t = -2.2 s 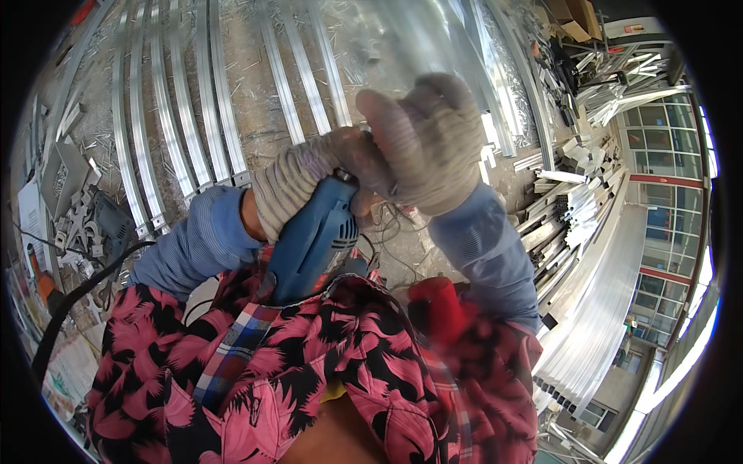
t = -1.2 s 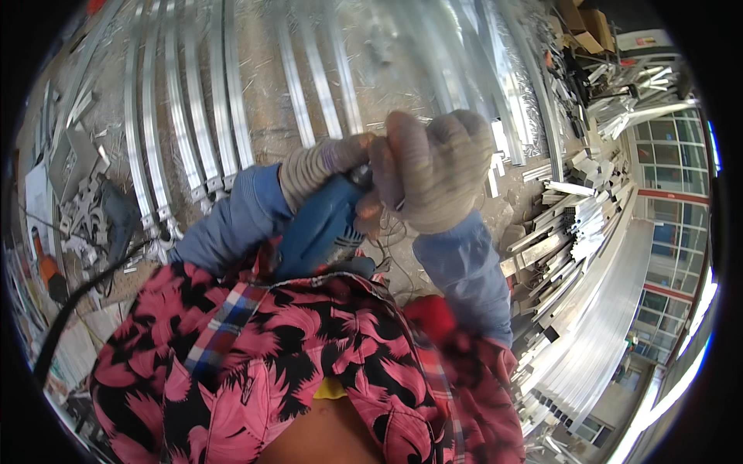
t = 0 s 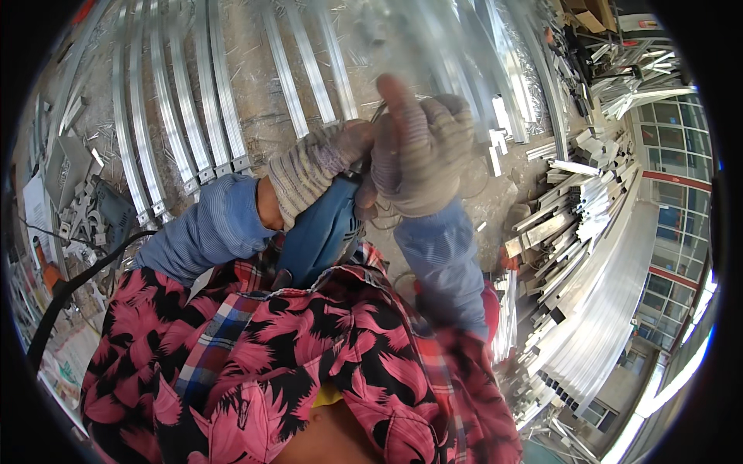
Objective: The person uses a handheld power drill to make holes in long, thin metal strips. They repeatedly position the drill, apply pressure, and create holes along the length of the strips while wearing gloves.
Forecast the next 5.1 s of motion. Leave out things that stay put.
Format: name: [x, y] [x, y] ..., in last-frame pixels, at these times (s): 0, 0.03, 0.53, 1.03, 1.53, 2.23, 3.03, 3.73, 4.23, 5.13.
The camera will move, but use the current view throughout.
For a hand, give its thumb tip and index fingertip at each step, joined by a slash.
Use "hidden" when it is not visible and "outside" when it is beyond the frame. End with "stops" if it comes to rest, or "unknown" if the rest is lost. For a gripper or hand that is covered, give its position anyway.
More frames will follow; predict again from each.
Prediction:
blue corded power drill: [322, 226] [321, 227] [320, 223] [312, 218] [320, 218] [313, 211] [324, 224] [326, 227] [336, 213] [302, 237]
left hand: [376, 182]/[388, 166] [373, 179]/[386, 164] [362, 196]/[380, 145] [362, 147]/[367, 157] [360, 187]/[375, 155] [340, 111]/[362, 151] [351, 154]/[361, 160] [348, 183]/[364, 168] [354, 158]/[373, 157] [293, 208]/[301, 176]
right hand: [385, 116]/[388, 81] [385, 115]/[388, 81] [372, 116]/[388, 85] [378, 103]/[375, 75] [374, 106]/[379, 75] [363, 95]/[359, 76] [363, 163]/[377, 99] [380, 190]/[385, 174] [398, 156]/[396, 143] [335, 233]/[338, 214]

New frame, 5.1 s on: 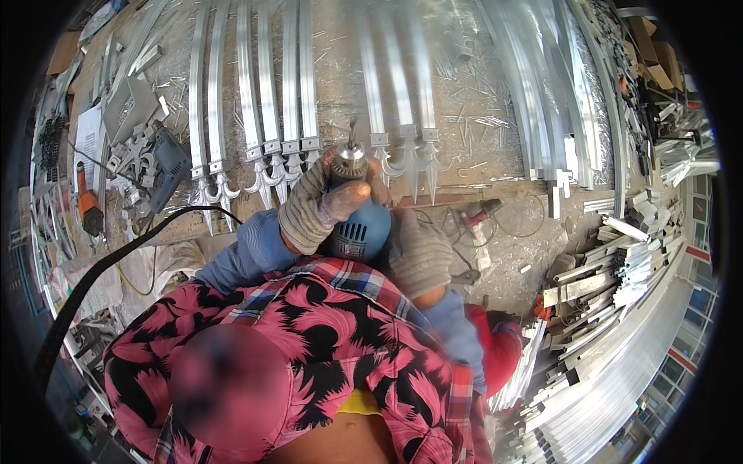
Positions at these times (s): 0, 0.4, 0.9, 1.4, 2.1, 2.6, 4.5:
blue corded power drill: [358, 226] [345, 184] [402, 212] [407, 208] [404, 195] [386, 172] [423, 224]
small metal chuck key: hidden [489, 208] [474, 129] [476, 127] [479, 124] [471, 86] [466, 128]
left hand: [361, 191]/[374, 163] [302, 129]/[364, 120] [440, 141]/[456, 177] [453, 132]/[460, 170] [455, 125]/[467, 153] [434, 86]/[442, 116] [468, 152]/[452, 158]
right hand: [391, 231]/[398, 213] [508, 225]/[513, 198] [485, 132]/[487, 126] [474, 156]/[477, 152] [490, 124]/[476, 126] [459, 75]/[451, 87] [486, 134]/[465, 141]

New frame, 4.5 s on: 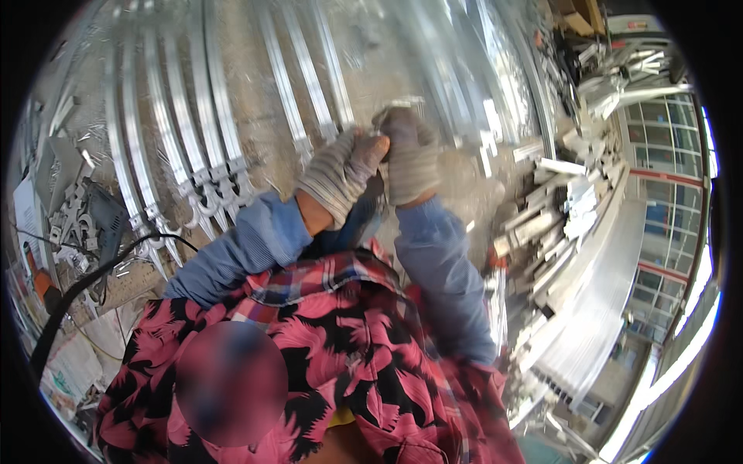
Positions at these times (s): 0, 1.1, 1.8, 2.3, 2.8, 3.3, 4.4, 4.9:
blue corded power drill: [359, 217] [335, 232] [357, 233] [338, 214] [352, 220] [342, 217] [346, 229] [353, 221]
left hand: [386, 141]/[372, 148] [394, 135]/[374, 149] [397, 164]/[385, 156] [366, 139]/[361, 141] [372, 160]/[372, 142] [371, 144]/[371, 137] [357, 139]/[369, 175] [353, 116]/[369, 149]
right hand: [400, 119]/[381, 130] [370, 123]/[370, 114] [408, 124]/[387, 134] [382, 113]/[371, 111] [397, 132]/[384, 133] [384, 123]/[379, 118] [434, 195]/[432, 186] [478, 299]/[472, 294]

